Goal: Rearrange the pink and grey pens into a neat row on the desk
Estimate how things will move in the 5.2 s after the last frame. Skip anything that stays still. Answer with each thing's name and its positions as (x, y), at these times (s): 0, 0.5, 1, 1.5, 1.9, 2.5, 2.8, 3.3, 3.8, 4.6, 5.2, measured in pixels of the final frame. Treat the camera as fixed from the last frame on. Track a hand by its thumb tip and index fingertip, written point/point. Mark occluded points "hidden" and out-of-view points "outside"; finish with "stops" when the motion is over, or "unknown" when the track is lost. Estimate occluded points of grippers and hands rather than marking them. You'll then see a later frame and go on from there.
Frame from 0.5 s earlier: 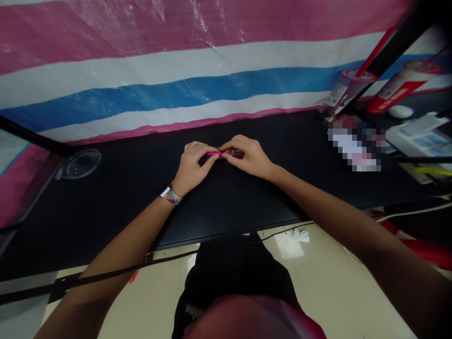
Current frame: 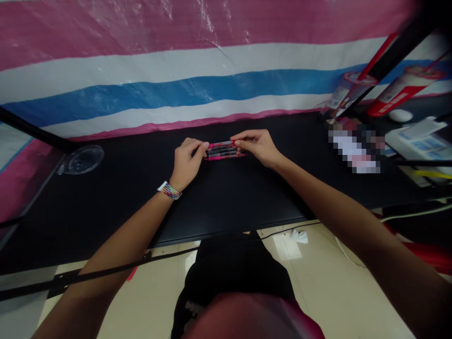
pink pen: (221, 144) (220, 142) (218, 139) (219, 138) (219, 138) (221, 134) (220, 134) (221, 136) (224, 141) (222, 140) (221, 138)
left hand: (209, 143)/(208, 155) (203, 138)/(203, 145) (209, 144)/(203, 141) (205, 141)/(198, 136) (198, 136)/(198, 146) (196, 140)/(195, 137) (196, 140)/(195, 137) (198, 141)/(197, 137) (208, 147)/(207, 150) (206, 144)/(205, 138) (207, 144)/(206, 143)
right hand: (233, 143)/(231, 140) (237, 137)/(236, 135) (236, 137)/(235, 136) (236, 136)/(235, 135) (237, 138)/(237, 134) (245, 133)/(245, 129) (246, 133)/(246, 129) (246, 134)/(245, 131) (239, 139)/(237, 135) (237, 141)/(236, 136) (246, 129)/(232, 130)

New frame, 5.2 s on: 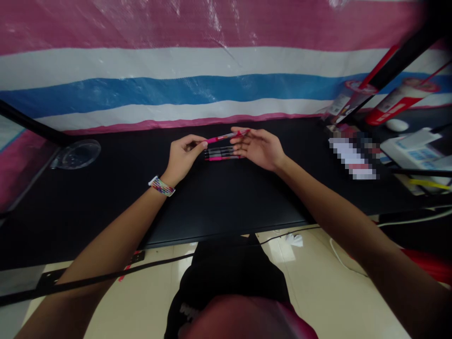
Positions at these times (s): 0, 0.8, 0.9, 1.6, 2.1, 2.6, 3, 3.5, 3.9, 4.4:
right hand: (249, 130)/(234, 130) (249, 131)/(236, 131) (250, 129)/(236, 130) (252, 126)/(235, 128) (253, 123)/(236, 129) (251, 122)/(236, 127) (239, 127)/(239, 132) (240, 142)/(233, 141) (241, 143)/(233, 144) (230, 158)/(230, 162)

